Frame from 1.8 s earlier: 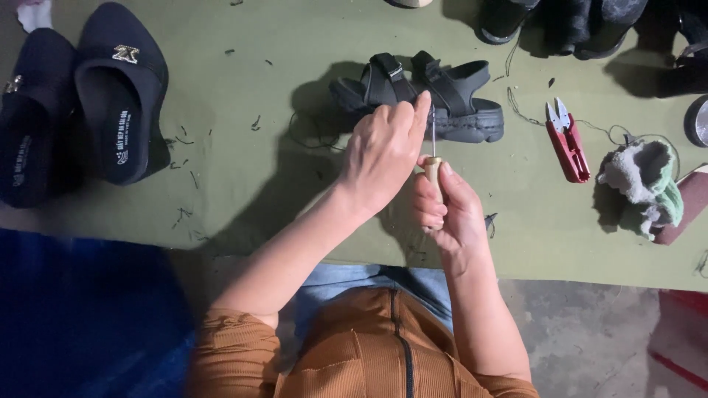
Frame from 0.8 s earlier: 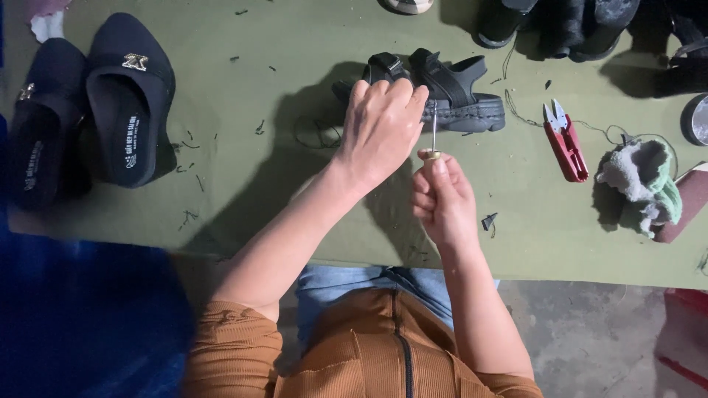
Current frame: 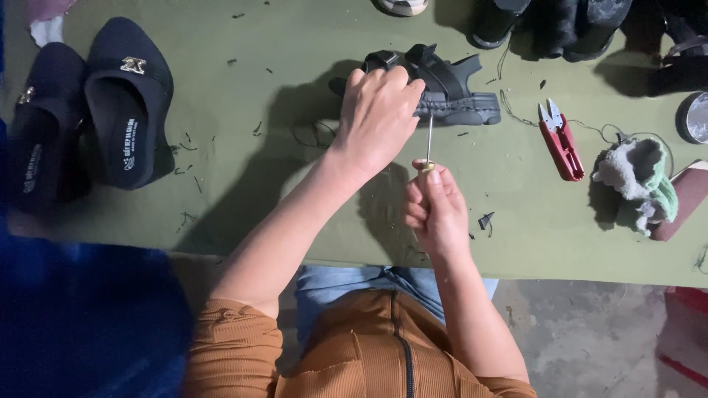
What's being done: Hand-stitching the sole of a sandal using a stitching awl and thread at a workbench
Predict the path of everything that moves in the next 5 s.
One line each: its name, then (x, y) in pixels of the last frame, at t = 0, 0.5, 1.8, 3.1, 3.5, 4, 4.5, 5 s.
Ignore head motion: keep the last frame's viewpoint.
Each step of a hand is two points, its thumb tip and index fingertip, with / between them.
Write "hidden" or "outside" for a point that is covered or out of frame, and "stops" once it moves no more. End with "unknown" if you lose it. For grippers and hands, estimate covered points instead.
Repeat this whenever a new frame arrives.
black strapped sandal: (416, 90) (413, 96) (409, 107) (416, 107) (406, 122) (407, 129) (414, 88) (416, 82)
wooden-handled stitching awl: (427, 169) (441, 160) (449, 177) (472, 159) (454, 132) (456, 138) (467, 156) (468, 145)
left hand: (406, 107)/(406, 105) (400, 113)/(407, 109) (409, 133)/(418, 108) (390, 119)/(387, 115) (408, 160)/(400, 123) (384, 155)/(399, 123) (407, 98)/(412, 69) (400, 107)/(407, 68)
right hand: (433, 171)/(416, 167) (440, 171)/(438, 155) (450, 191)/(454, 173) (470, 171)/(474, 154) (457, 145)/(459, 125) (455, 145)/(452, 126) (471, 164)/(465, 141) (471, 152)/(465, 136)

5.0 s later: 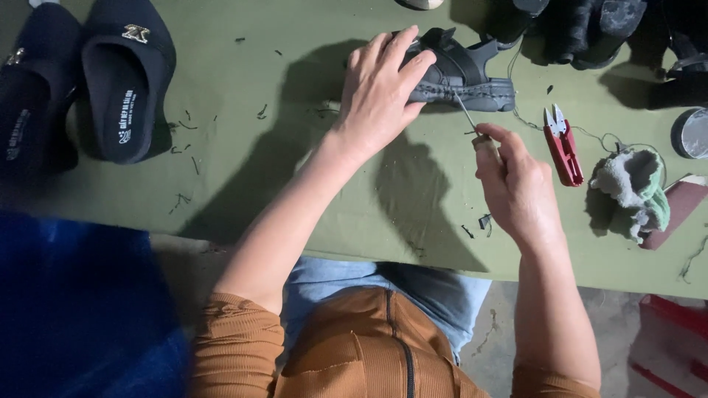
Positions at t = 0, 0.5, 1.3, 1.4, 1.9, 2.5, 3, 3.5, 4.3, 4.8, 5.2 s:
black strapped sandal: (431, 75) (414, 77) stops
wooden-handled stitching awl: (481, 140) (461, 145) (454, 144) (454, 144) (453, 143) (453, 148) (451, 147) (448, 146) (436, 138) (440, 142) (452, 161)
left hand: (412, 99)/(424, 59) (394, 104)/(407, 65) (402, 104)/(414, 66) (400, 104)/(414, 66) (400, 100)/(416, 64) (395, 103)/(406, 82) (395, 106)/(405, 85) (401, 110)/(409, 84) (397, 101)/(410, 84) stops
right hand: (485, 147)/(478, 132) (463, 155)/(456, 138) (459, 155)/(454, 137) (458, 156)/(453, 138) (456, 154)/(454, 134) (456, 161)/(456, 139) (454, 160)/(454, 139) (450, 158)/(453, 135) (438, 142)/(437, 127) (437, 156)/(443, 133) (453, 169)/(449, 151)

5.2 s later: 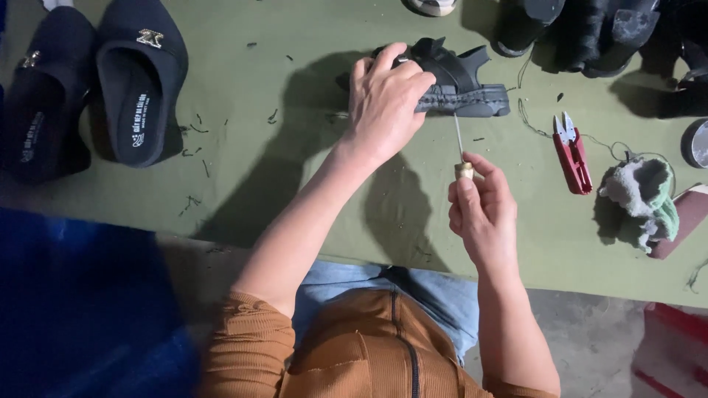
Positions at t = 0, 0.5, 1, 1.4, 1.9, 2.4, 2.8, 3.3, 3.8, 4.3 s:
wooden-handled stitching awl: (464, 169) (458, 159) (463, 159) (464, 155) (459, 146) (457, 148) (453, 144) (451, 141) stops
right hand: (464, 178)/(461, 159) (459, 168)/(458, 149) (462, 170)/(462, 150) (468, 169)/(465, 146) (467, 175)/(465, 137) (458, 151)/(453, 137) (449, 159)/(456, 133) (454, 147)/(449, 129) (448, 149)/(455, 127) (455, 144)/(452, 126)

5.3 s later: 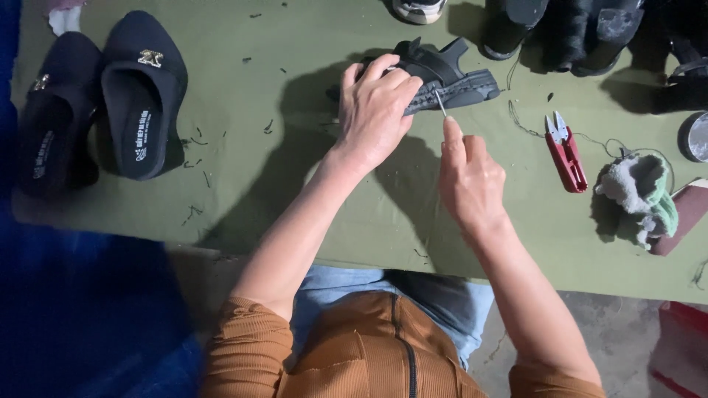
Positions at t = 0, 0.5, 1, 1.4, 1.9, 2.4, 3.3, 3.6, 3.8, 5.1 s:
left hand: (401, 115)/(411, 92) (401, 114)/(411, 86) (400, 111)/(411, 88) (397, 116)/(410, 95) (404, 120)/(413, 85) (409, 93)/(413, 94) (403, 63)/(416, 66) (413, 58)/(416, 71) (413, 47)/(411, 66) (407, 78)/(401, 76)
right hand: (449, 146)/(452, 122) (449, 134)/(444, 117) (453, 135)/(442, 120) (441, 148)/(442, 123) (437, 150)/(442, 127) (433, 155)/(445, 124) (435, 153)/(444, 125) (435, 152)/(444, 126) (437, 154)/(443, 128) (438, 161)/(442, 131)

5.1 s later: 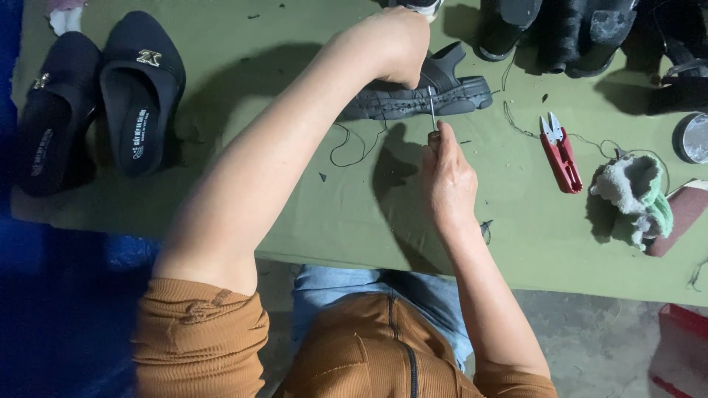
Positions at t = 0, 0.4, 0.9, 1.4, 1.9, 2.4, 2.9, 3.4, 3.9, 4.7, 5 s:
black strapped sandal: (410, 86) (411, 85) (409, 83) (412, 82) (413, 81) (412, 78) (407, 73) stops
left hand: (404, 77)/(399, 75) (407, 58)/(409, 81) (409, 63)/(419, 81) (417, 54)/(425, 68) (404, 51)/(413, 65) (401, 69)/(402, 85) (401, 74)/(404, 89) (410, 77)/(415, 81) (401, 84)/(415, 70) (399, 80)/(411, 75) (398, 82)/(412, 75)
right hand: (435, 159)/(439, 130) (433, 153)/(439, 126) (434, 152)/(437, 126) (435, 154)/(439, 125) (435, 156)/(439, 125) (430, 148)/(437, 122) (436, 128)/(416, 133) (434, 129)/(415, 136) (421, 136)/(435, 140) (436, 132)/(418, 135) (421, 142)/(429, 146)

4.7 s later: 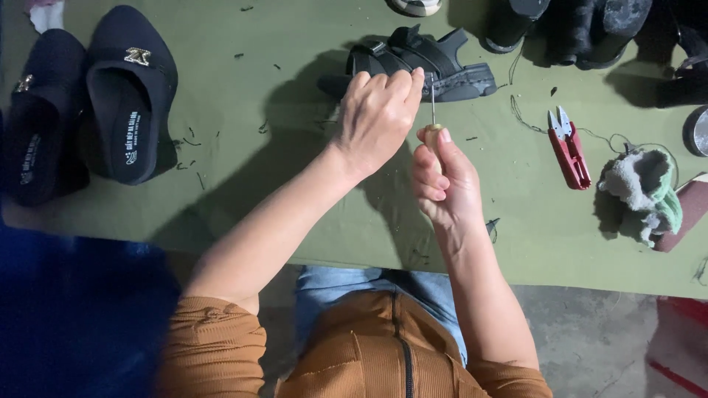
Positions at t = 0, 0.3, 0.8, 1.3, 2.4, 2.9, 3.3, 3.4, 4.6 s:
wooden-handled stitching awl: (434, 133) (433, 136) (434, 144) (437, 148) (451, 140) (442, 147) (448, 145) (454, 142) (467, 139)
left hand: (403, 78)/(417, 72) (402, 79)/(418, 72) (406, 80)/(418, 76) (407, 84)/(416, 83) (404, 79)/(409, 90) (406, 82)/(411, 93) (405, 82)/(405, 101) (405, 81)/(405, 101) (390, 87)/(400, 108)
right hand: (443, 133)/(424, 135) (427, 142)/(435, 145) (446, 144)/(425, 147) (429, 157)/(443, 152) (446, 151)/(458, 155) (456, 148)/(434, 163) (446, 158)/(454, 167) (451, 160)/(464, 165) (466, 151)/(484, 167)

